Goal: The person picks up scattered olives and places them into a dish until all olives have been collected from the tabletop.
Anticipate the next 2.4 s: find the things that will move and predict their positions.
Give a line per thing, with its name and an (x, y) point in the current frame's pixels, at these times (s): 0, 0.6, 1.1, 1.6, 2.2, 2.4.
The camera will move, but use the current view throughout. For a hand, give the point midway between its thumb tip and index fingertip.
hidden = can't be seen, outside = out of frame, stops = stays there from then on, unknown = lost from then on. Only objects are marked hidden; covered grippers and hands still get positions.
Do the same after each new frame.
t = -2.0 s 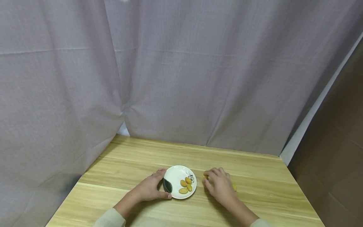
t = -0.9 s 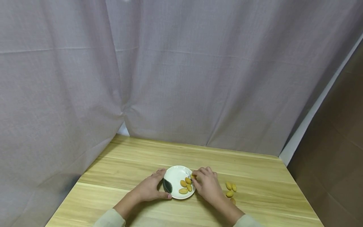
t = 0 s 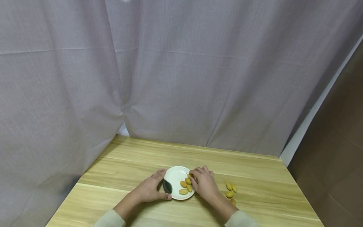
right hand: (196, 175) (195, 175) (195, 176) (197, 176) (208, 177) unknown

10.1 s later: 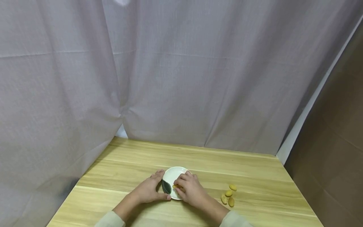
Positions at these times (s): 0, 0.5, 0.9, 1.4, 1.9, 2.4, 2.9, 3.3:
right hand: (181, 186) (180, 187) (180, 187) (180, 187) (180, 186) (188, 184) (203, 183) unknown

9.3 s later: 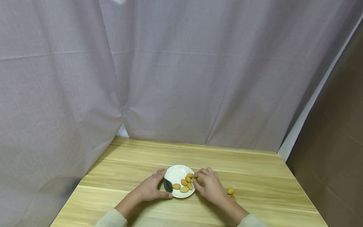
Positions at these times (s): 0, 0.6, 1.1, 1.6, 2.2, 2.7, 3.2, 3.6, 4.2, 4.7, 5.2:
right hand: (199, 179) (198, 181) (198, 180) (198, 179) (208, 180) (216, 185) (221, 187) (226, 190) (226, 194) stops

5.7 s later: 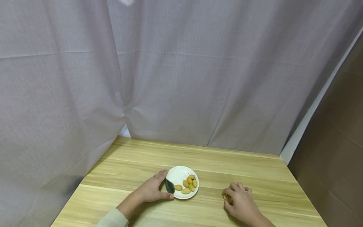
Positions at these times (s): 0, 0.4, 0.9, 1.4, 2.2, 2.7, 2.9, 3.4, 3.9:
pale yellow olive: (226, 197) (223, 195) (216, 190) (209, 187) (198, 182) (191, 180) (188, 179) (182, 179) (180, 181)
right hand: (229, 197) (227, 193) (220, 189) (213, 187) (202, 181) (195, 179) (193, 179) (187, 179) (184, 180)

